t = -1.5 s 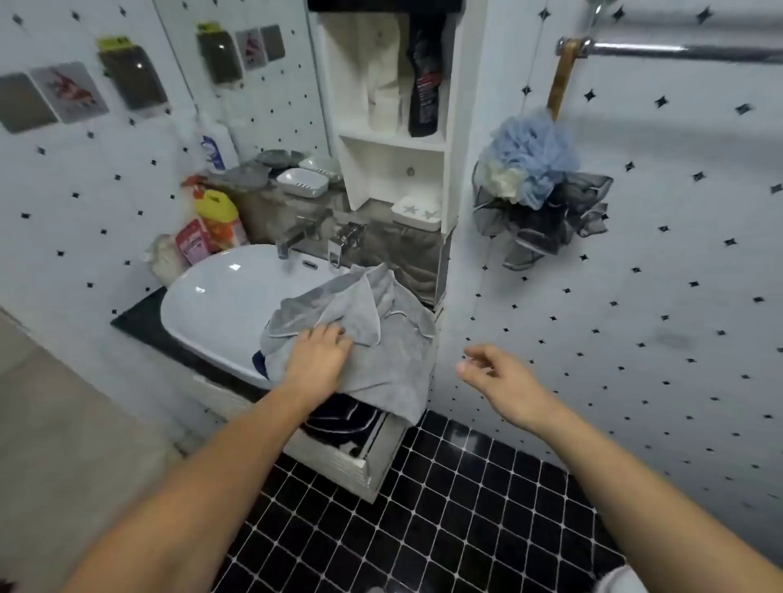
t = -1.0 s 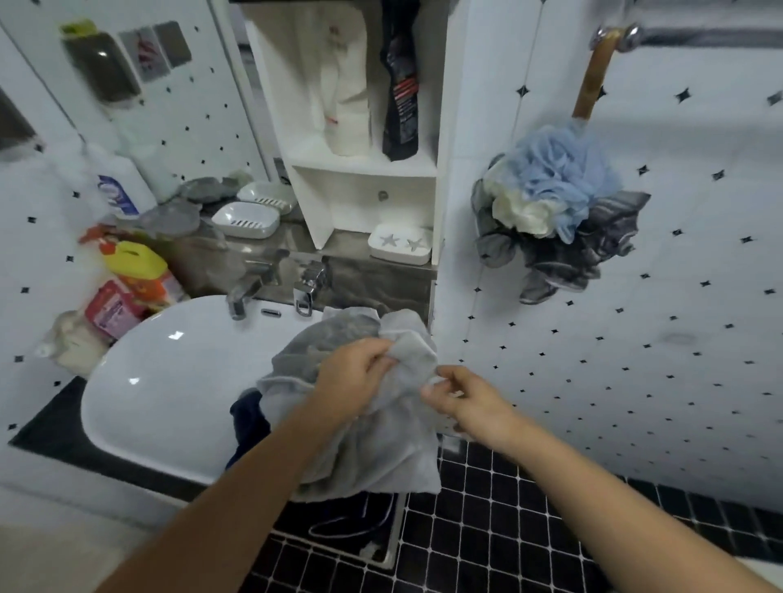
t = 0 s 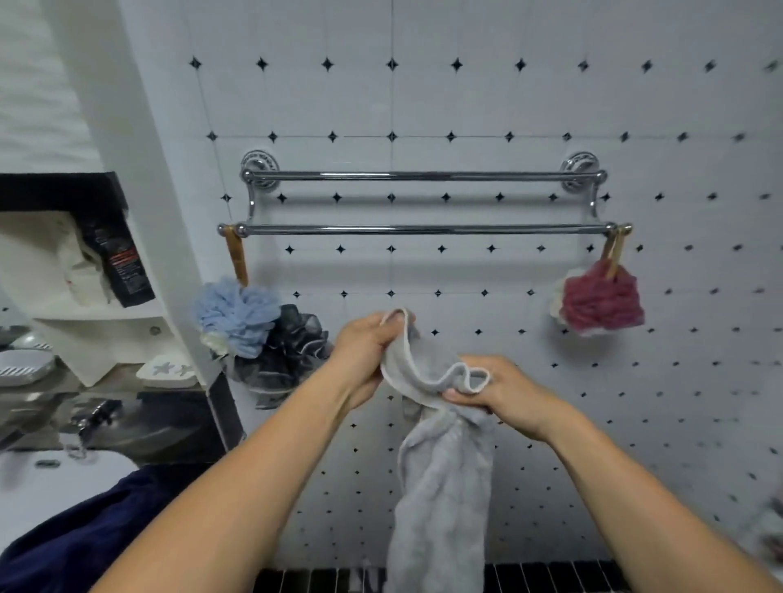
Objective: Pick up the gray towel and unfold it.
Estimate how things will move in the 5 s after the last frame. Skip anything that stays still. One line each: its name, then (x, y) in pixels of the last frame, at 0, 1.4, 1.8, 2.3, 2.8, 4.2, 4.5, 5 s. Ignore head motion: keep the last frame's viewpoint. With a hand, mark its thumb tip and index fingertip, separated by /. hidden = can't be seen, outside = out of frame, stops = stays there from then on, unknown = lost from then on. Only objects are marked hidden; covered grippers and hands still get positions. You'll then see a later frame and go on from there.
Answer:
gray towel: (440, 471) (428, 408) (428, 400) (433, 417) (446, 416) (404, 447) (424, 460) (417, 453)
left hand: (403, 326)/(412, 326) (414, 368)/(404, 333) (445, 283)/(442, 273) (420, 325)/(417, 305) (450, 326)/(459, 308) (412, 312)/(420, 324) (391, 344)/(381, 364) (420, 319)/(435, 331)
right hand: (441, 395)/(439, 393) (440, 256)/(455, 263) (442, 280)/(461, 250) (497, 351)/(484, 336) (451, 296)/(456, 313) (428, 363)/(428, 336) (461, 347)/(468, 360) (425, 378)/(428, 381)

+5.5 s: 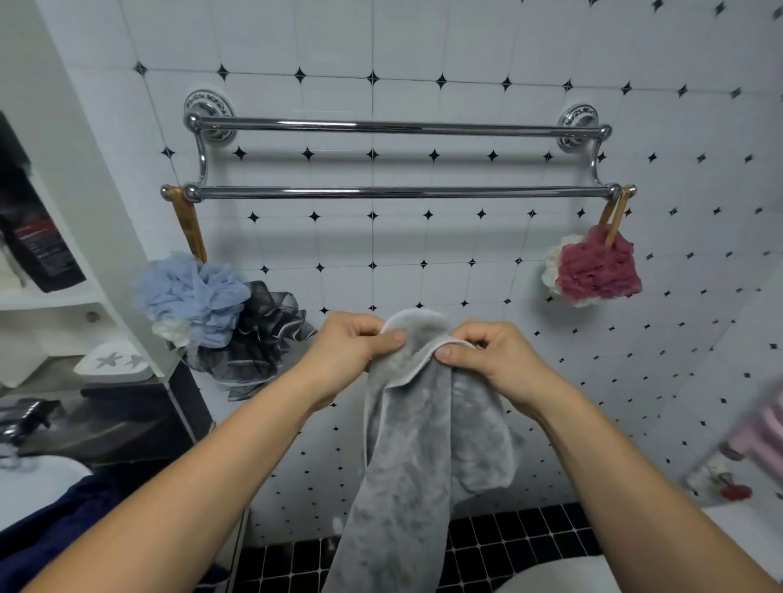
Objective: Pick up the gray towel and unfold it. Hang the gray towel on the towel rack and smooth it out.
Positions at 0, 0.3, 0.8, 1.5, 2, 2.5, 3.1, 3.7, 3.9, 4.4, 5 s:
gray towel: (422, 452) (428, 459) (443, 457) (402, 427) (387, 444) (380, 443) (426, 415) (408, 277) (405, 236) (411, 181) (406, 187)
left hand: (403, 336)/(395, 353) (417, 344)/(426, 345) (420, 340)/(432, 327) (344, 296)/(350, 286) (294, 337)/(296, 330) (287, 333)/(290, 329) (311, 335)/(312, 341) (312, 210)/(316, 202) (282, 161)/(290, 153) (279, 112)/(283, 96) (305, 125)/(279, 138)
right hand: (433, 352)/(441, 355) (434, 334)/(447, 346) (436, 336)/(451, 348) (499, 448)/(521, 442) (512, 360)/(522, 359) (529, 406)/(537, 396) (548, 329)/(543, 332) (502, 211)/(503, 210) (492, 153)/(495, 151) (521, 127)/(511, 118) (512, 121)/(506, 141)

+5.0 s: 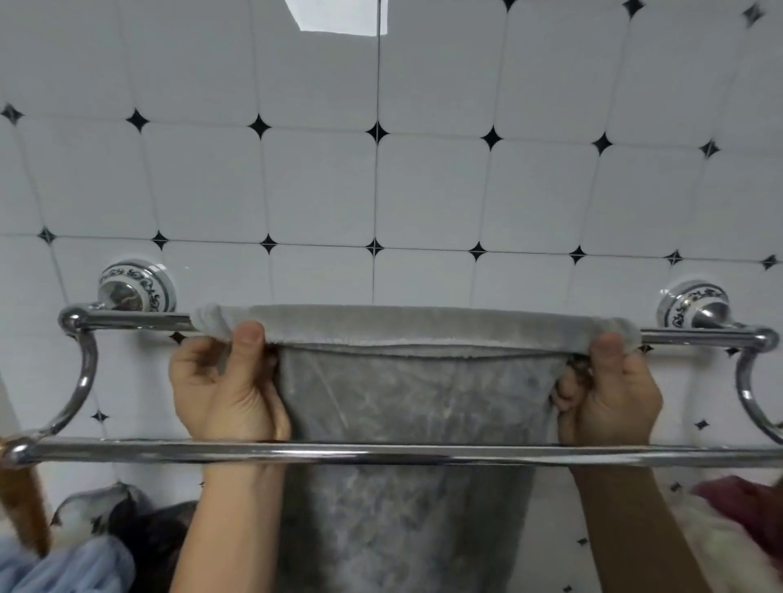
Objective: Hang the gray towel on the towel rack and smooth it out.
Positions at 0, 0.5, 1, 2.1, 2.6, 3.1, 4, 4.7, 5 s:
gray towel: (414, 434) (420, 469) (404, 472) (414, 485) (422, 509) (430, 547) (432, 539) (419, 559) (412, 556)
left hand: (252, 323)/(214, 335) (265, 357)/(254, 395) (283, 553)/(280, 589) outside (265, 554)/(247, 524) (165, 380)/(187, 390) (211, 374)/(230, 351) (260, 363)/(241, 360) (247, 344)/(240, 343)
right hand: (606, 331)/(588, 349) (585, 375)/(587, 411) (559, 564)/outside (584, 541)/(584, 546) (597, 549)/(608, 551) (554, 334)/(552, 327) (566, 323)/(571, 336) (626, 369)/(661, 381) (657, 351)/(660, 350)

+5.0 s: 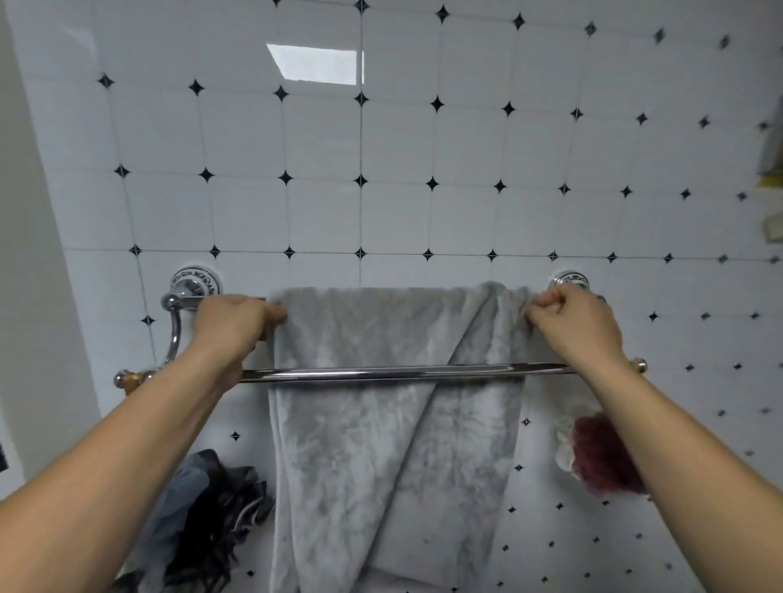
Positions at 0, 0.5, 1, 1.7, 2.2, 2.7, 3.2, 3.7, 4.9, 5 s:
gray towel: (391, 434) (371, 434) (388, 429) (392, 435) (400, 437) (399, 429) (411, 422) (394, 431) (391, 424) (390, 420)
left hand: (284, 313)/(281, 312) (254, 296)/(250, 291) (274, 322)/(251, 315) (275, 322)/(262, 321) (278, 308)/(263, 323) (265, 273)/(259, 295) (265, 290)/(253, 305) (291, 294)/(295, 293) (295, 299)/(292, 298) (293, 299)/(288, 295)
right hand: (532, 309)/(535, 309) (628, 284)/(625, 284) (523, 336)/(550, 334) (480, 435)/(490, 432) (499, 443)/(517, 437) (516, 388)/(515, 389) (519, 428)/(516, 419) (537, 375)/(554, 401) (519, 307)/(542, 319) (518, 307)/(544, 301)

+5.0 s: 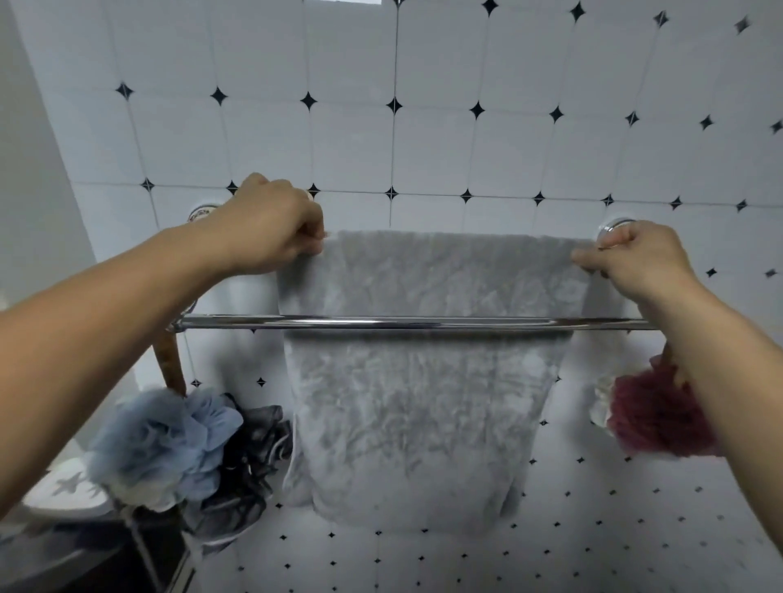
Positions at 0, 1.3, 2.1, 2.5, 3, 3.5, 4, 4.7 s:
gray towel: (422, 373) (434, 379) (427, 383) (426, 384) (438, 384) (438, 379) (437, 376) (444, 364)
left hand: (319, 243)/(314, 237) (310, 216)/(306, 222) (289, 219)/(284, 239) (307, 234)/(287, 233) (295, 235)/(270, 219) (289, 233)/(282, 244) (309, 252)/(281, 230) (322, 298)/(297, 295)
right hand: (567, 257)/(598, 251) (589, 242)/(595, 252) (606, 242)/(604, 241) (589, 253)/(609, 262) (585, 250)/(607, 235) (573, 265)/(578, 243) (572, 312)/(589, 332) (554, 374)/(561, 365)

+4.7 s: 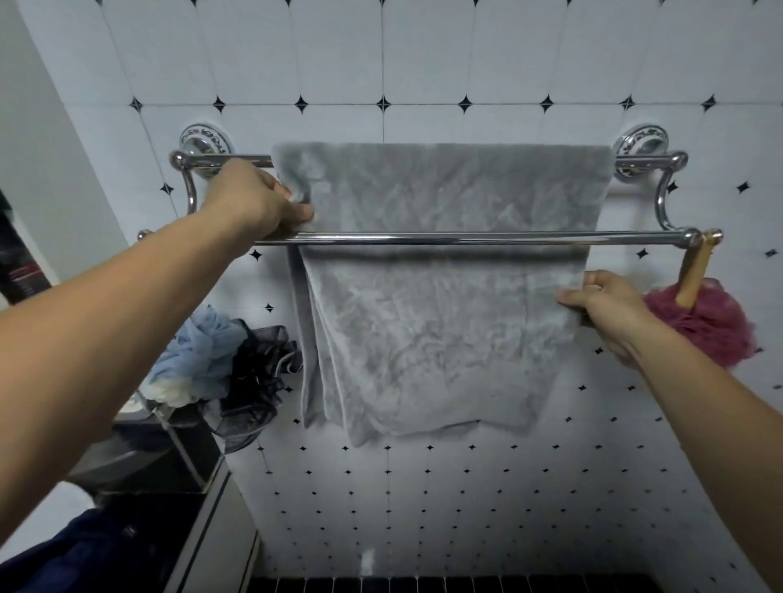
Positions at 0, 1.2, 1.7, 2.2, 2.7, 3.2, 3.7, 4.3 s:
left hand: (313, 216)/(288, 213) (365, 404)/(347, 381) (356, 420)/(343, 428) (349, 420)/(335, 426) (341, 415)/(314, 419) (324, 409)/(307, 407) (327, 414)/(311, 413) (300, 485)/(306, 469)
right hand: (553, 296)/(562, 287) (492, 413)/(502, 405) (505, 421)/(504, 424) (529, 442)/(536, 412) (486, 459)/(502, 447) (497, 413)/(508, 410) (501, 410)/(507, 402) (400, 471)/(420, 472)

